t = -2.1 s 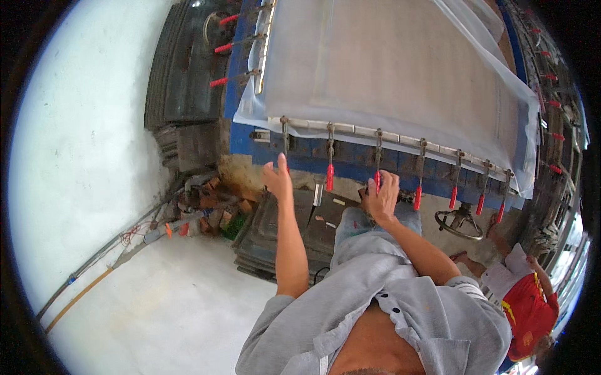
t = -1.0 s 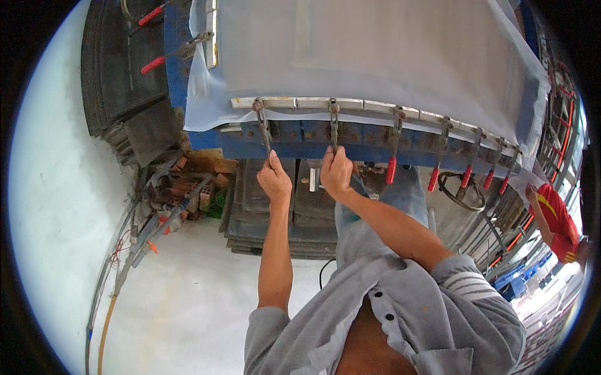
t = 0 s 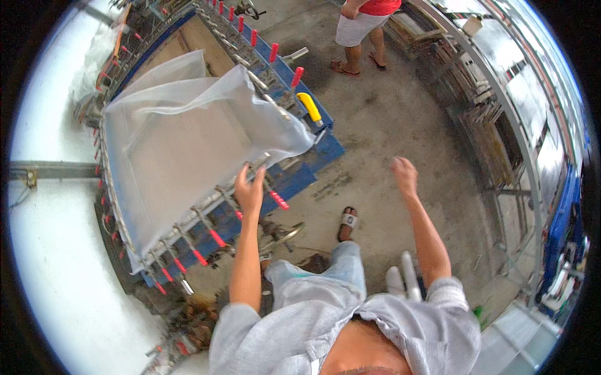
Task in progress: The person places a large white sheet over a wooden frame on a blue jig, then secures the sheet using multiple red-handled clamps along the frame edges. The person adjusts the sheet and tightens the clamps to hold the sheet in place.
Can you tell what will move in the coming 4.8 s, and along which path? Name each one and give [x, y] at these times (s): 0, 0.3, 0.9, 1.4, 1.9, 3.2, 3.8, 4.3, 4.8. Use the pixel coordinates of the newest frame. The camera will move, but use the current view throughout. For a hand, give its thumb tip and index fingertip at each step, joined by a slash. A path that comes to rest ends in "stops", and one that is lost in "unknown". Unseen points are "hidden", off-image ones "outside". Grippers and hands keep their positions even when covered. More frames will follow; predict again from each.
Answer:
large white mesh sheet: [193, 145] [193, 145] [198, 167] [222, 146] [228, 132] [226, 129] [194, 129] [178, 134] [184, 135]
red-handled clamp: [297, 77] [297, 77] [297, 77] [297, 77] [297, 77] [311, 91] [302, 66] stops
left hand: [262, 170]/[247, 166] [305, 126]/[278, 125] [300, 133]/[291, 130] [302, 131]/[295, 129] [314, 138]/[312, 137] [313, 90]/[316, 95] [259, 87]/[264, 95] [199, 62]/[205, 66] [187, 70]/[189, 75]
right hand: [397, 160]/[396, 160] [468, 233]/[464, 240] [361, 61]/[366, 64] [260, 92]/[255, 103] [260, 86]/[266, 94] [259, 85]/[266, 90] [252, 90]/[253, 95] outside/[288, 4] outside

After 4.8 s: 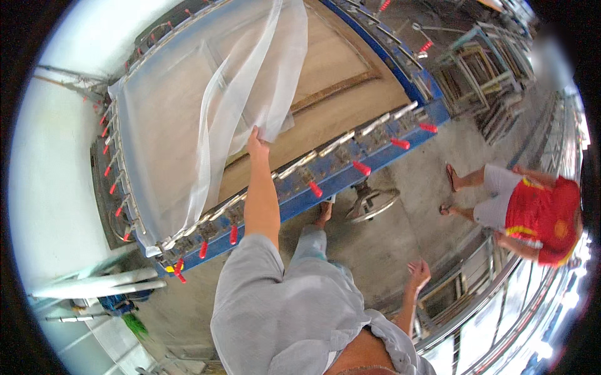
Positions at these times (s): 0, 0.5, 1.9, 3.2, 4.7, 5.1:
large white mesh sheet: [197, 127] [280, 78] [340, 91] [311, 109] [268, 136] [277, 126]
red-handled clamp: [362, 168] [362, 168] [362, 168] [362, 168] [362, 168] [371, 178]
red-handled clamp: [428, 128] [428, 128] [436, 138] [431, 153] stops
left hand: [253, 125]/[255, 125] [415, 92]/[412, 83] [445, 136]/[438, 130] [410, 224]/[411, 227] [304, 185]/[307, 188] [329, 170]/[329, 166]
right hand: [421, 262]/[418, 259] [410, 105]/[393, 102] [434, 118]/[432, 119] [452, 127]/[448, 129] [329, 197]/[337, 187] [365, 179]/[374, 177]

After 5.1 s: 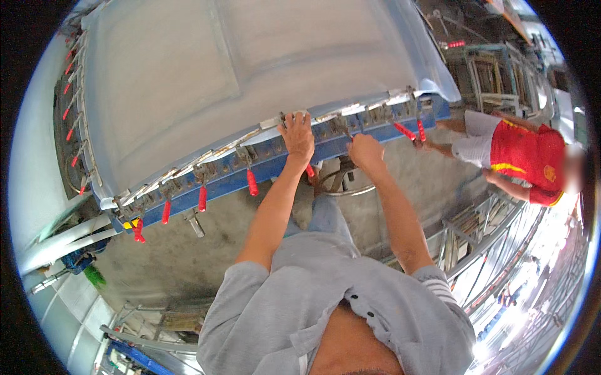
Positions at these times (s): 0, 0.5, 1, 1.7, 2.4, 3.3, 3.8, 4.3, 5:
large white mesh sheet: [244, 75] [244, 75] [244, 75] [244, 75] [214, 81] [200, 100] [184, 113] [178, 113] [151, 120]
red-handled clamp: [202, 198] [202, 198] [202, 198] [202, 198] [202, 198] [202, 198] [207, 195] [217, 191] [227, 193]
red-handled clamp: [356, 142] [344, 151] [354, 154] stops
red-handled clamp: [405, 131] [405, 131] [389, 133] [380, 135] [397, 140] stops
left hand: [308, 125]/[308, 120] [306, 140]/[307, 132] [340, 121]/[340, 119] [348, 127]/[348, 124] [195, 159]/[204, 163] [198, 175]/[204, 176] [201, 176]/[207, 182] [201, 173]/[210, 178] [182, 219]/[187, 219]
right hand: [348, 141]/[357, 141] [340, 147]/[346, 149] [381, 133]/[387, 135] [376, 132]/[379, 135] [257, 170]/[272, 175] [235, 175]/[247, 168] [225, 189]/[235, 192] [228, 187]/[233, 180] [235, 180]/[245, 182]

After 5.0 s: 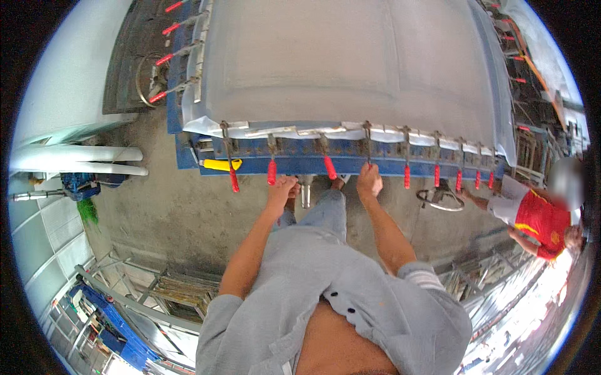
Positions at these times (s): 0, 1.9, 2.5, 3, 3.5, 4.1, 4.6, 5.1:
large white mesh sheet: [347, 66] [347, 66] [330, 71] [336, 67] [336, 67] [336, 67] [416, 47] [409, 46]
left hand: [294, 179]/[296, 181] [273, 116]/[272, 124] [253, 142]/[253, 145] [261, 129]/[264, 118] [252, 131]/[259, 115] [418, 191]/[412, 180] [508, 153]/[497, 141] [496, 130]/[492, 125]
right hand: [365, 161]/[369, 166] [321, 160]/[327, 160] [277, 166]/[281, 171] [274, 168]/[279, 171] [266, 165]/[271, 167] [438, 238]/[430, 239] [448, 247]/[443, 246] [496, 214]/[493, 217]

